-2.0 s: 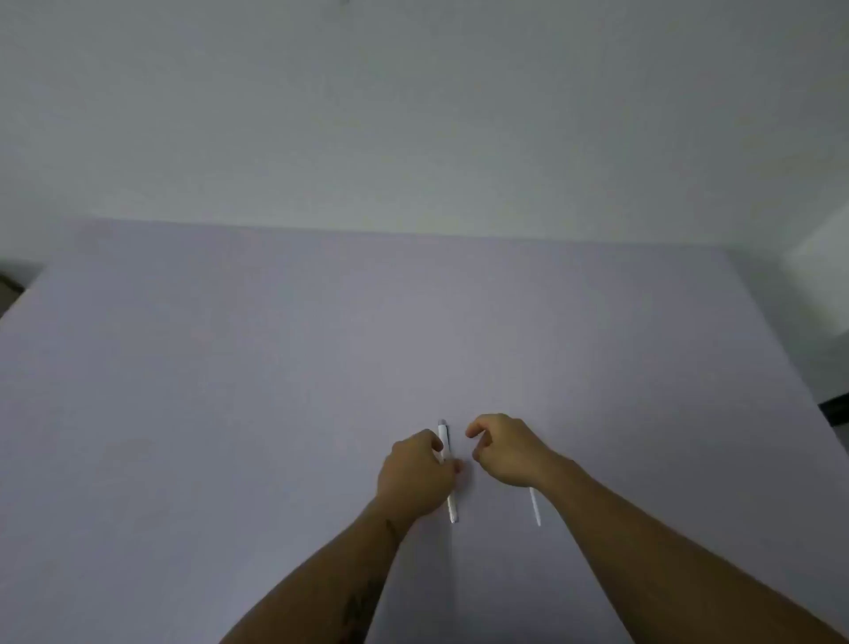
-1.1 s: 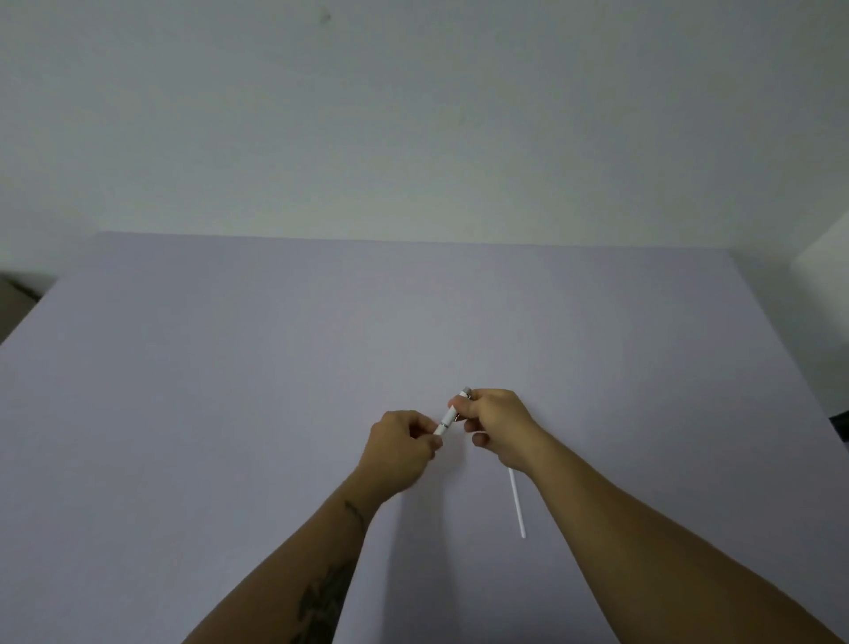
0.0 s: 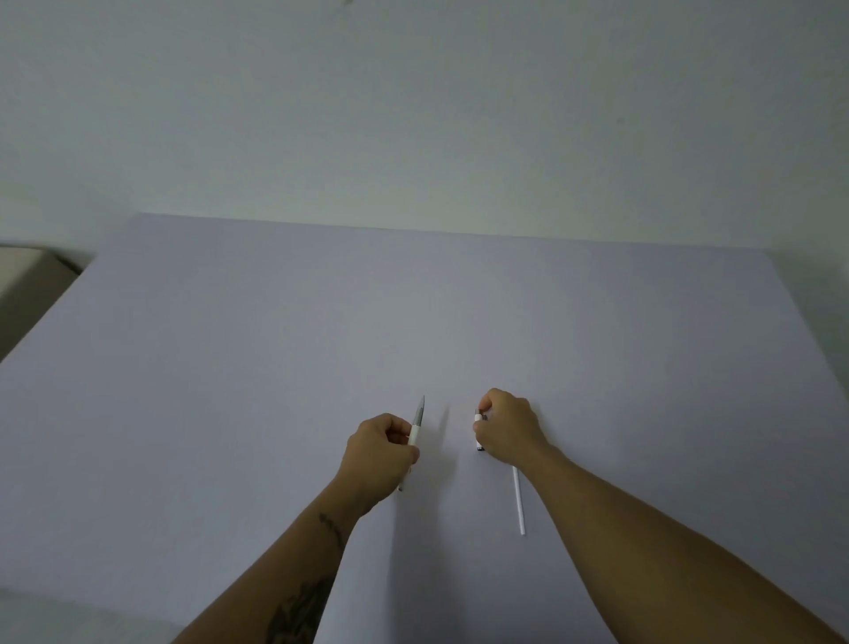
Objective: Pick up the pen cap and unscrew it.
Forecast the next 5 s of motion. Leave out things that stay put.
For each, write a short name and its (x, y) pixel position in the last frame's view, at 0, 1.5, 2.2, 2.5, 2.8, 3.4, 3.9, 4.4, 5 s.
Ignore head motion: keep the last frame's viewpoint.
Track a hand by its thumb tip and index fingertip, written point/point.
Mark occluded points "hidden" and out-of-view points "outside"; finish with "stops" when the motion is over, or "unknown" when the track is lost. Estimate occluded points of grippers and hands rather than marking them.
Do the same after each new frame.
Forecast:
white pen barrel: (411, 444) (363, 436) (383, 432) (383, 439) (376, 437) (369, 441) (363, 435) stops
silver pen tip section: (419, 412) (389, 421) (408, 417) (406, 421) (400, 423) (395, 425) (384, 424) stops
left hand: (413, 455)/(415, 441) (356, 438)/(364, 437) (375, 434)/(384, 433) (376, 441)/(384, 438) (369, 437)/(377, 437) (362, 439)/(370, 440) (355, 435)/(363, 432) stops
right hand: (485, 422)/(483, 419) (395, 427)/(376, 417) (405, 418)/(397, 421) (411, 426)/(395, 417) (405, 426)/(395, 422) (394, 429)/(390, 412) (382, 423)/(374, 419) (381, 421)/(373, 418) (388, 424)/(374, 414)

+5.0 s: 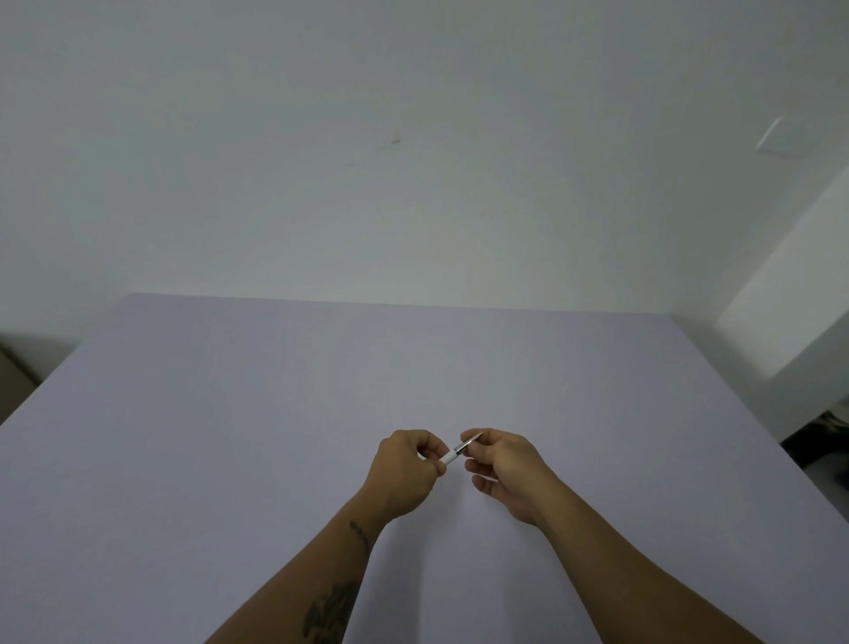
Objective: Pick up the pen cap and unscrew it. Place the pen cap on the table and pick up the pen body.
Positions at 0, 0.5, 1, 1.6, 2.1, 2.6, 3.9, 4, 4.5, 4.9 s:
white pen barrel: (447, 459) (446, 454) (446, 456) (446, 455) (441, 473) (445, 485) (442, 479) (444, 479) (446, 469) (468, 473)
silver pen tip section: (468, 444) (467, 439) (466, 439) (466, 438) (468, 440) (465, 439) (512, 419) (519, 435) (511, 449) (505, 459)
left hand: (440, 460)/(447, 458) (439, 458)/(445, 454) (440, 460)/(446, 454) (441, 458)/(448, 454) (441, 465)/(451, 462) (446, 473)/(456, 469) (446, 475)/(453, 471) (448, 474)/(452, 470) (441, 473)/(444, 473) (464, 478)/(469, 477)
right hand: (472, 447)/(458, 441) (469, 443)/(456, 438) (466, 447)/(453, 440) (464, 441)/(455, 436) (469, 447)/(453, 440) (467, 439)/(459, 444) (511, 419)/(504, 421) (517, 434)/(511, 444) (497, 463)/(496, 452) (491, 460)/(486, 461)

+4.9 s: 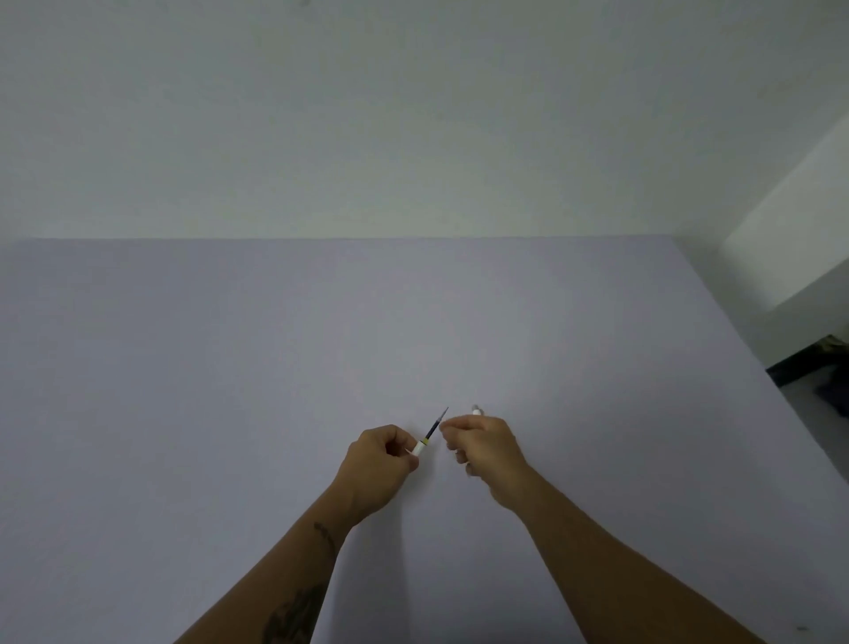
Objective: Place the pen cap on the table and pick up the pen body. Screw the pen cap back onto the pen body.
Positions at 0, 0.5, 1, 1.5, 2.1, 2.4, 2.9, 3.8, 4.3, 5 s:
white pen barrel: (417, 451) (453, 450) (459, 463) (457, 466) (426, 477) (419, 482) (399, 462) (384, 453) (374, 462) (365, 472)
silver pen tip section: (464, 428) (458, 439) (458, 439) (458, 439) (458, 439) (458, 439) (458, 439) (433, 401) (422, 414) (399, 439)
clear refill with dark ink: (435, 425) (530, 394) (537, 468) (532, 448) stops
white refill with black tip: (526, 477) (526, 477) (526, 477) (513, 461) (464, 428) (448, 436) (414, 432) (398, 430) (390, 438) (379, 456)
left hand: (412, 457)/(417, 457) (447, 453)/(454, 452) (453, 469)/(460, 469) (451, 472)/(457, 470) (416, 487)/(422, 487) (412, 488)/(419, 490) (392, 470)/(396, 468) (379, 459)/(384, 457) (370, 467)/(375, 465) (355, 479)/(364, 473)
right hand: (446, 433)/(440, 434) (535, 392)/(528, 398) (542, 460)/(539, 459) (521, 470)/(527, 468) (475, 433)/(465, 442) (457, 440)/(447, 449) (487, 452)/(483, 446) (445, 405)/(433, 406) (433, 420)/(419, 419) (409, 443)/(395, 443)

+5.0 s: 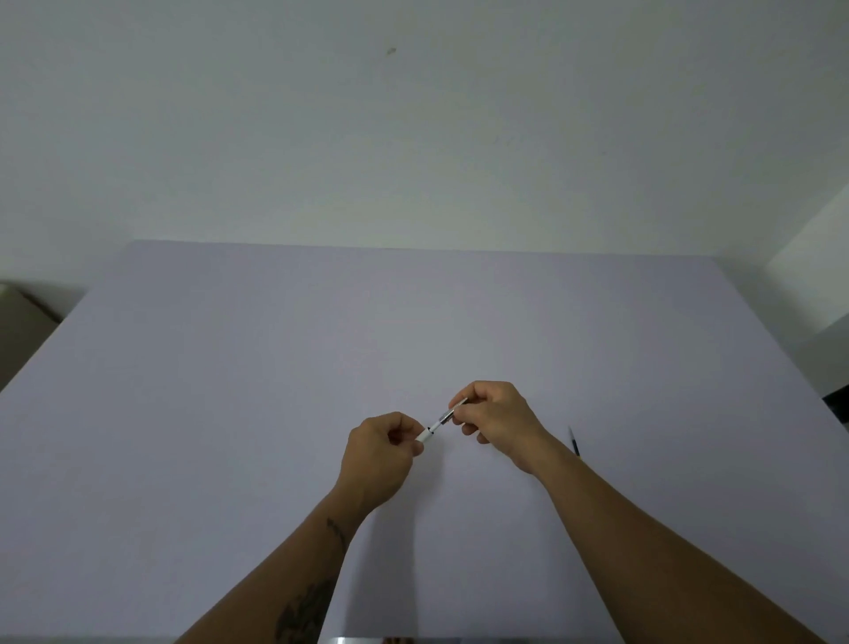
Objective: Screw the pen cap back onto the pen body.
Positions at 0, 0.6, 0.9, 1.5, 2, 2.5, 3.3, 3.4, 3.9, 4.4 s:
white pen barrel: (423, 437) (424, 470) (418, 453) (422, 443) (415, 446) (421, 440) (433, 422) (437, 420) (433, 431) (432, 434)
silver pen tip section: (454, 410) (458, 410) (452, 412) (461, 406) (449, 419) (453, 410) (463, 394) (464, 394) (461, 401) (460, 405)
left hand: (413, 442)/(422, 437) (426, 458)/(442, 454) (425, 444)/(437, 440) (432, 434)/(441, 433) (425, 439)/(433, 439) (429, 431)/(436, 429) (439, 418)/(445, 415) (439, 420)/(444, 418) (437, 429)/(442, 426) (434, 432)/(441, 428)
right hand: (463, 412)/(451, 411) (463, 409)/(453, 412) (455, 414)/(448, 416) (460, 405)/(456, 401) (446, 405)/(453, 414) (447, 401)/(455, 420) (466, 400)/(449, 392) (461, 397)/(455, 400) (462, 407)/(446, 401) (463, 410)/(447, 396)

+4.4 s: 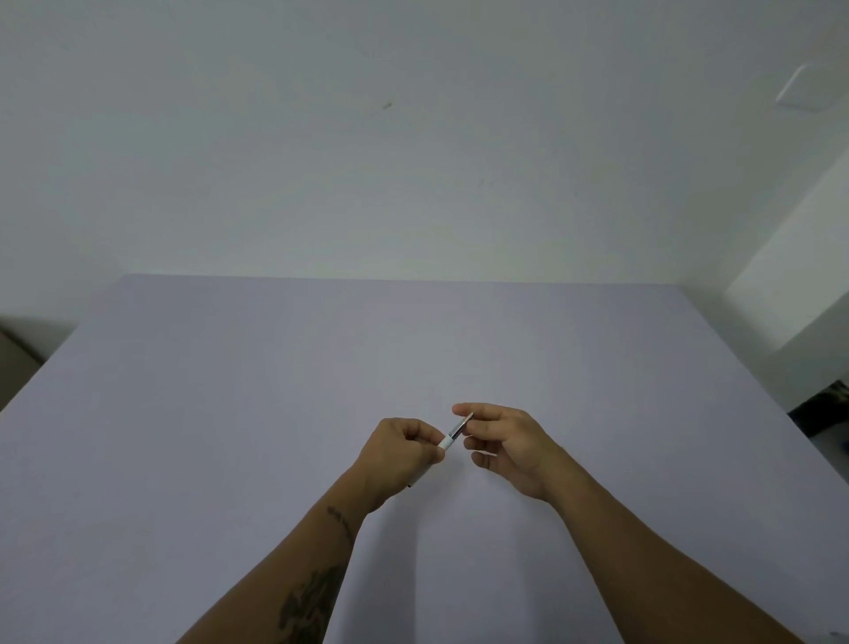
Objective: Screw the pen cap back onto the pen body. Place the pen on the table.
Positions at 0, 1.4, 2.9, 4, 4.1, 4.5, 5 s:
white pen barrel: (436, 453) (428, 464) (440, 457) (445, 442) (448, 439) (461, 462) (480, 452)
white pen cap: hidden hidden (509, 424) hidden hidden hidden (528, 429)
silver pen tip section: (462, 425) (453, 427) (459, 439) (464, 423) (466, 421) (478, 420) (476, 411)
left hand: (439, 451)/(444, 447) (433, 455)/(442, 454) (440, 456)/(444, 453) (442, 445)/(447, 445) (445, 443)/(450, 442) (460, 454)/(470, 454) (477, 445)/(481, 439)
right hand: (465, 429)/(449, 416) (450, 427)/(444, 432) (448, 428)/(454, 443) (465, 425)/(454, 428) (464, 422)/(455, 425) (471, 421)/(473, 426) (528, 423)/(529, 424)

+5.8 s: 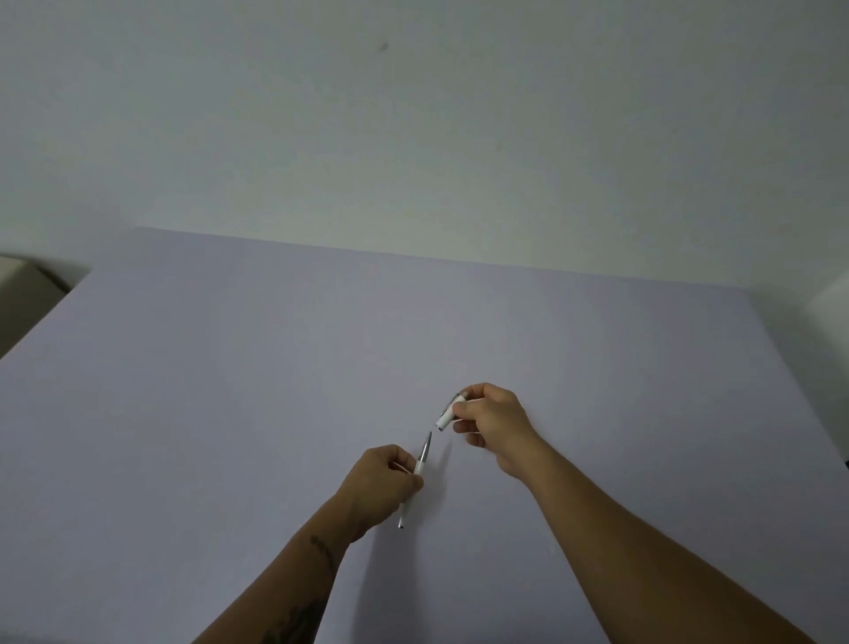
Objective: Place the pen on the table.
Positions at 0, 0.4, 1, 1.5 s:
white pen barrel: (411, 490) (399, 462) (398, 455) (468, 514)
white pen cap: (451, 412) (420, 437) (419, 429) (471, 452)
left hand: (417, 483)/(420, 479) (394, 468)/(399, 470) (398, 463)/(394, 455) (392, 487)/(397, 453)
right hand: (459, 411)/(456, 404) (434, 435)/(429, 428) (417, 438)/(412, 440) (478, 470)/(474, 435)

